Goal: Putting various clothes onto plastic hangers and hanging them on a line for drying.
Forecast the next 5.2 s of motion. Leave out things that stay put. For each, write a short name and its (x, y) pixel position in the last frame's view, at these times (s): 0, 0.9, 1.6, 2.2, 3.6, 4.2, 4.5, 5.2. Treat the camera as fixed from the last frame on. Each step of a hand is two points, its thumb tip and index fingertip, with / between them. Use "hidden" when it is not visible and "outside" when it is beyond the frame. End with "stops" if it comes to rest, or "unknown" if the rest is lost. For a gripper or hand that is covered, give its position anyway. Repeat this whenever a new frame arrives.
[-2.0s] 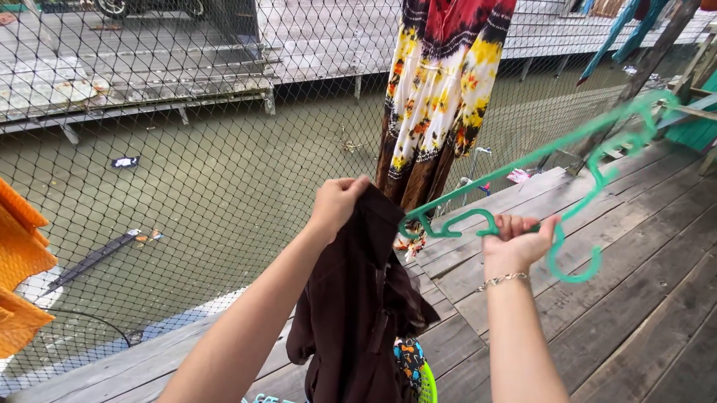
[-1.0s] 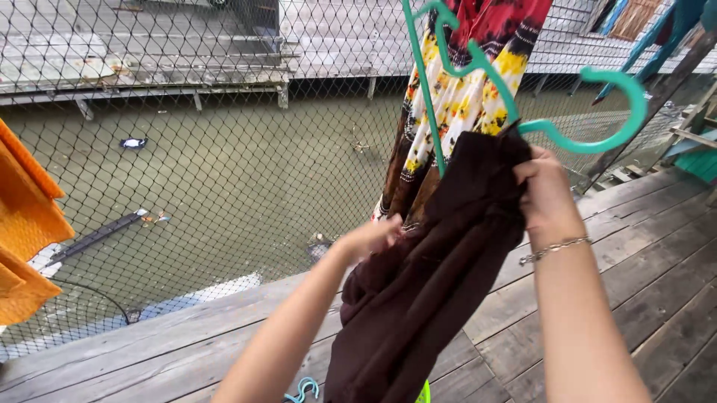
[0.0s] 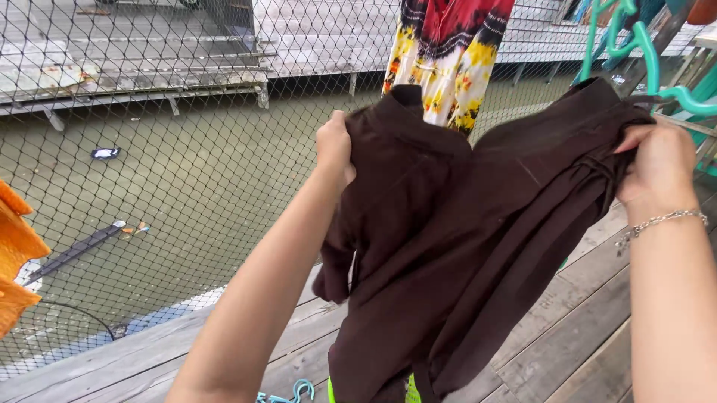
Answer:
dark brown trousers: (448, 229) (419, 277) (365, 297) (382, 308) (393, 303) (403, 302) (401, 296) (403, 303)
green plastic hanger: (627, 84) (534, 163) (438, 239) (434, 178) (523, 192) (510, 200) (508, 203) (505, 208)
left hand: (344, 114)/(354, 125) (355, 147)/(349, 149) (376, 157)/(373, 151) (423, 221)/(409, 177) (360, 237)/(367, 234) (389, 239)/(362, 232) (403, 217)/(369, 229) (394, 232)/(369, 234)
right hand: (639, 134)/(637, 141) (536, 196)/(530, 173) (425, 243)/(434, 218) (437, 203)/(451, 195) (504, 205)/(522, 203) (497, 218)/(529, 215) (498, 221)/(527, 218) (492, 229)/(525, 229)

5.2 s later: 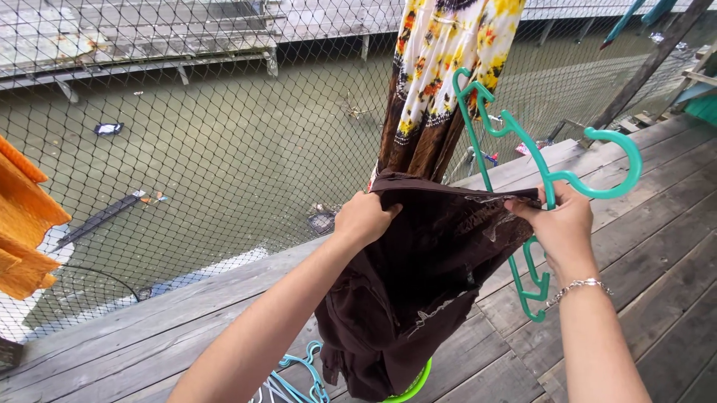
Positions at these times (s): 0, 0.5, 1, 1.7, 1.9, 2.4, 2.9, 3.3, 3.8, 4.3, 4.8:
dark brown trousers: (409, 280) (414, 288) (399, 300) (383, 321) (379, 329) (367, 321) (368, 315) (369, 305) (363, 260) (375, 277) (365, 292)
green plastic hanger: (522, 185) (522, 191) (523, 207) (457, 246) (424, 275) (397, 283) (409, 311) (419, 349) (429, 336) (404, 269) (404, 269)
left hand: (402, 207)/(376, 208) (401, 225)/(387, 217) (355, 242)/(369, 246) (337, 277)/(346, 274) (337, 291)/(345, 288) (358, 345)/(334, 348) (329, 314)/(325, 312) (341, 296)/(339, 293) (348, 247)/(352, 240) (365, 248)/(370, 246) (360, 273)/(367, 243)
right hand: (507, 206)/(542, 208) (505, 207)/(539, 212) (500, 213)/(521, 209) (447, 259)/(462, 262) (413, 295)/(426, 297) (393, 308)/(405, 312) (416, 340)/(416, 336) (408, 395)/(414, 373) (417, 371)/(422, 365) (400, 267)/(395, 264) (380, 259)/(373, 262)

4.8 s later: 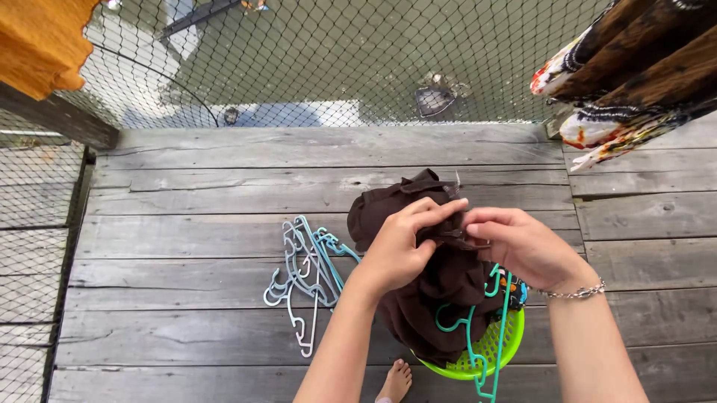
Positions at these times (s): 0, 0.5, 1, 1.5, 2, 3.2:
dark brown trousers: (426, 274) (400, 278) (429, 283) (444, 275) (438, 307) (446, 286)
left hand: (429, 247)/(463, 204) (432, 270)/(472, 256) (408, 285)/(451, 284) (396, 324)/(431, 314) (467, 284)/(446, 283) (422, 265)/(422, 243)
right hand: (474, 230)/(459, 228) (449, 279)/(431, 259) (475, 265)/(474, 265) (524, 254)/(525, 256) (474, 298)/(473, 297) (479, 351)/(483, 354)

